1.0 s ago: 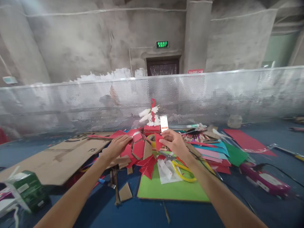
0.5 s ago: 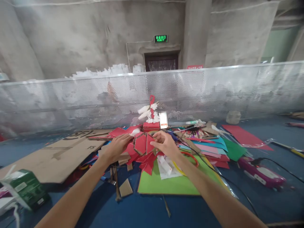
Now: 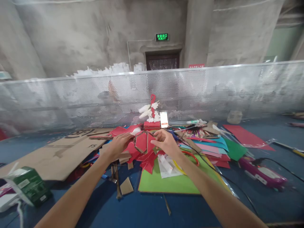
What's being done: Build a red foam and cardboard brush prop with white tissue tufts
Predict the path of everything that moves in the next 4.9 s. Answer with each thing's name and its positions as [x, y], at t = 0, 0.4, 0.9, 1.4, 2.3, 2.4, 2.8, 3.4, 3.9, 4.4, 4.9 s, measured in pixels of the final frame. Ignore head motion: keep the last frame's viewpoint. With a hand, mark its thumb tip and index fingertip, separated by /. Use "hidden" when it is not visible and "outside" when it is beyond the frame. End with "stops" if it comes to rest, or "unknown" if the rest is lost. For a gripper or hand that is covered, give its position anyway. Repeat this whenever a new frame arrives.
red hexagonal cardboard prop body: [141, 143] [140, 143] [136, 135] [136, 134] [136, 134] [136, 134] [136, 134] [136, 134] [137, 136] [139, 136] [141, 138]
blue hot glue gun: [174, 136] [174, 136] [174, 136] [174, 136] [174, 136] [174, 136] [172, 134] [175, 126] [173, 120] [165, 131] [163, 132]
small red foam panel: [151, 142] [151, 143] [154, 156] [151, 157] stops
left hand: [130, 140]/[134, 139] [130, 140]/[134, 138] [126, 139]/[129, 138] [125, 140]/[128, 137] [126, 140]/[129, 136] [126, 141]/[129, 136] [126, 140]/[129, 135] [125, 141]/[128, 136] [124, 142]/[129, 140] stops
right hand: [151, 142]/[154, 136] [151, 141]/[155, 136] [154, 154]/[155, 152] [163, 146]/[164, 146] [176, 137]/[176, 137] [177, 136]/[176, 134] [173, 137]/[174, 136] [174, 130]/[176, 129] [170, 128]/[171, 129] [161, 134]/[161, 138] [160, 135]/[163, 138]

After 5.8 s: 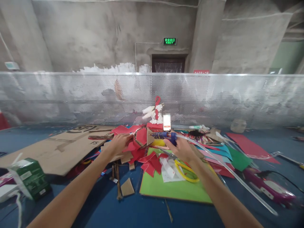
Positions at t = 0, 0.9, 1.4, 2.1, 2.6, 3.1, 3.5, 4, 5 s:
blue hot glue gun: [167, 136] [167, 138] [166, 139] [169, 136] [169, 136] [170, 134] [175, 132] stops
right hand: [165, 140]/[166, 141] [165, 142]/[167, 142] [163, 143]/[168, 145] [166, 140]/[171, 144] [167, 139]/[172, 145] [167, 138]/[169, 137] [187, 125]/[176, 122] [189, 125]/[178, 120] [186, 127]/[179, 120]

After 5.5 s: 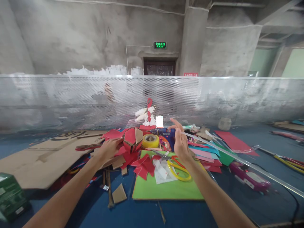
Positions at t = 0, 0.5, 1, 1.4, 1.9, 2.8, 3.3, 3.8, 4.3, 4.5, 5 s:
blue hot glue gun: [168, 133] [167, 130] [162, 134] [161, 135] [160, 136] [161, 135] [160, 136] [159, 137] [158, 137] [156, 140] [161, 136]
right hand: [177, 128]/[170, 121] [164, 132]/[164, 136] [160, 137]/[161, 145] [159, 138]/[161, 144] [158, 139]/[163, 148] [158, 139]/[163, 148] [156, 139]/[158, 145] [157, 140]/[159, 142] [156, 141]/[158, 144] [155, 142]/[157, 144] [157, 140]/[159, 143]

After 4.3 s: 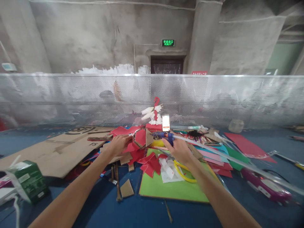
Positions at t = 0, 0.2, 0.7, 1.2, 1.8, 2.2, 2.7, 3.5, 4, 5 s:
blue hot glue gun: [165, 136] [163, 138] [168, 135] [166, 135] [173, 131] [173, 133] [173, 133] [166, 137] stops
right hand: [163, 140]/[165, 143] [162, 141]/[164, 143] [165, 139]/[166, 142] [166, 139]/[166, 135] [185, 128]/[176, 121] [181, 129]/[173, 123] [184, 130]/[174, 123] [164, 138]/[168, 142] stops

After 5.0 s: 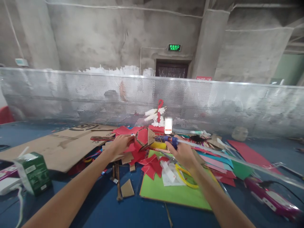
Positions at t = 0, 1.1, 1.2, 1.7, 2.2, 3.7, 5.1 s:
blue hot glue gun: [169, 139] [171, 136] [171, 136] [184, 140] [182, 146] hidden hidden
small red foam panel: [155, 162] [155, 162] [155, 162] [155, 162] [155, 162] [157, 136] [149, 135]
right hand: [167, 142]/[171, 145] [169, 139]/[171, 151] [169, 141]/[172, 151] [181, 146]/[186, 149] [182, 153]/[186, 153] [157, 135]/[158, 137] [145, 130]/[149, 129]

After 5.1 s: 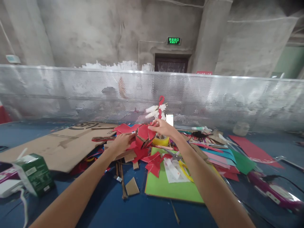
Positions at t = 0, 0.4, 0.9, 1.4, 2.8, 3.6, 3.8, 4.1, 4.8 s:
small red foam panel: [152, 133] [152, 133] [152, 134] [151, 133] [149, 132] [150, 134] [152, 133] [152, 135] [151, 145]
left hand: [130, 140]/[136, 137] [131, 141]/[136, 139] [131, 141]/[136, 138] [131, 141]/[136, 137] [130, 140]/[135, 139] [130, 140]/[135, 140] [131, 140]/[135, 139] [131, 139]/[136, 138] [130, 135]/[136, 130]
right hand: [148, 128]/[152, 126] [149, 128]/[152, 126] [148, 126]/[152, 127] [152, 131]/[152, 127] [148, 131]/[147, 126] [147, 134]/[148, 129] [148, 142]/[147, 128] [149, 130]/[148, 130] [157, 133]/[151, 125]

